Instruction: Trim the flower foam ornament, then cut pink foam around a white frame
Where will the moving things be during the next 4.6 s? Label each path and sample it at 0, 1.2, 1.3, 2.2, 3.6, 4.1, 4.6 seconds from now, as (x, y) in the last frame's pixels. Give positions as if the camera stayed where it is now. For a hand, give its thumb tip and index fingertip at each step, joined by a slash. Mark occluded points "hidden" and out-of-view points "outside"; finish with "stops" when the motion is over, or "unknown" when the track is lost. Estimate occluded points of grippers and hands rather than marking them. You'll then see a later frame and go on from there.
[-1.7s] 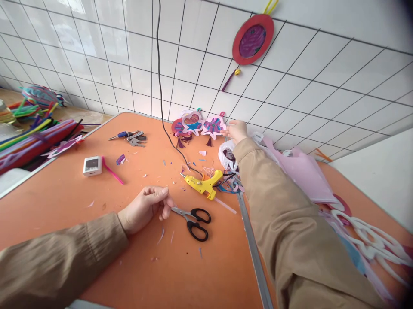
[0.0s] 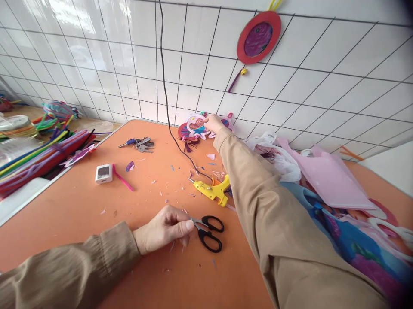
white-framed ornament with brown and blue center: (197, 125) (213, 132) stops
pink foam oval: hidden (303, 250) (303, 250) (291, 233) (206, 244) (220, 231) (237, 210)
left hand: (198, 222)/(188, 245) (197, 225)/(191, 241) (198, 227)/(190, 243) (202, 253)/(175, 255) (199, 222)/(179, 225) (203, 223)/(182, 229) (200, 221)/(187, 226)
right hand: (200, 118)/(201, 119) (247, 146)/(241, 141) (250, 166)/(243, 161) (287, 238)/(283, 226) (216, 235)/(228, 241) (235, 219)/(237, 225) (261, 212)/(248, 207)

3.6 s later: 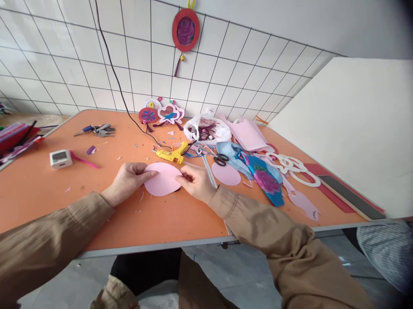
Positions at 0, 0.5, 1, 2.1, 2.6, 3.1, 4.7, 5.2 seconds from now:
pink foam oval: (163, 179) (172, 169) (187, 160) (209, 163) stops
large folded pink foam sheet: (248, 135) (248, 135) (248, 135) (248, 135) (248, 135) (245, 132) (141, 173) (149, 182)
left hand: (159, 172)/(146, 182) (161, 169)/(148, 183) (159, 170)/(153, 182) (158, 169)/(152, 182) (160, 172)/(154, 185) (160, 173)/(152, 186) unknown
right hand: (173, 178)/(182, 181) (185, 165)/(188, 170) (203, 159)/(195, 158) (244, 142)/(246, 141) unknown

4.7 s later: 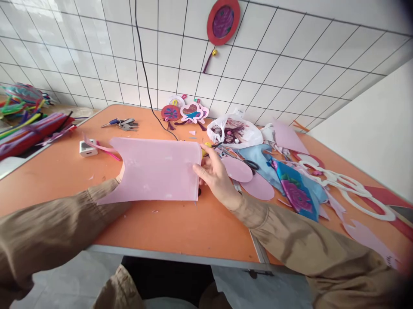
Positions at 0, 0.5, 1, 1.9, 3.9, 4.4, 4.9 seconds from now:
large folded pink foam sheet: (160, 170) (167, 180) (201, 121) (180, 168) (182, 166) stops
white four-lobed frame: (347, 183) (347, 183) (347, 183) (347, 183) (353, 193) (359, 195) (334, 150)
right hand: (192, 165)/(197, 145) (196, 161)/(192, 154) (242, 121)/(243, 124) (194, 156)/(191, 153) (346, 164)/(345, 163) (350, 181)/(354, 180) (303, 147)/(306, 157)

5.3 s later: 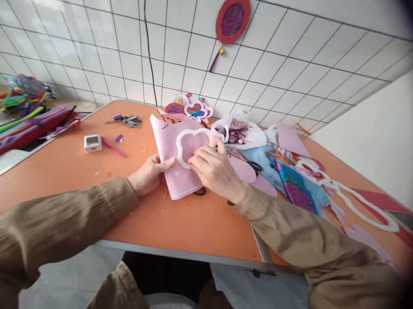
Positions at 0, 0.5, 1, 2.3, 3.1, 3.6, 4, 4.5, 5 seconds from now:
large folded pink foam sheet: (181, 156) (187, 161) (185, 158) (191, 154) (192, 148) (192, 149) (192, 150) (194, 152) (196, 146)
white four-lobed frame: (195, 148) (195, 162) (191, 158) (187, 159) (189, 156) (189, 158) (190, 156) (196, 157) (210, 153)
left hand: (180, 158)/(181, 160) (184, 164)/(183, 161) (180, 159)/(180, 153) (171, 144)/(179, 150) (179, 154)/(173, 149) (179, 156)/(175, 153) (176, 152)/(176, 155) (176, 149)/(174, 157) unknown
right hand: (192, 162)/(191, 171) (206, 142)/(206, 140) (208, 138)/(208, 129) (198, 155)/(200, 143) (201, 152)/(205, 132) (202, 149)/(204, 143) (203, 147)/(207, 146) (204, 145)/(212, 149) (208, 139)/(218, 148)

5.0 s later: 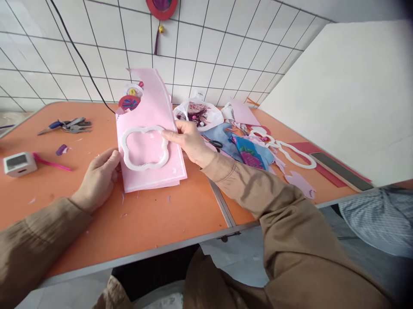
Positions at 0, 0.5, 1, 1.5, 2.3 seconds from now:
large folded pink foam sheet: (148, 142) (149, 143) (145, 139) (141, 135) (142, 141)
white four-lobed frame: (146, 148) (143, 156) (140, 154) stops
right hand: (158, 131)/(172, 138) (155, 138)/(163, 136) (163, 126)/(158, 128) (154, 141)/(160, 147) (151, 147)/(159, 148)

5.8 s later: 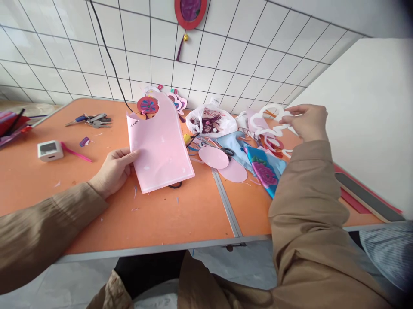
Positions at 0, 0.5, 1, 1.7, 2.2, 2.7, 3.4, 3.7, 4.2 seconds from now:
white flower frame with pointed leaves: (271, 121) (223, 112) (164, 151) (157, 154) stops
right hand: (279, 118)/(282, 111) (235, 108)/(235, 102) (173, 147)/(176, 143) (188, 134)/(198, 143) (171, 150)/(172, 145) (171, 153)/(174, 148) (170, 154)/(174, 147) (171, 151)/(174, 147) (171, 155)/(178, 153)

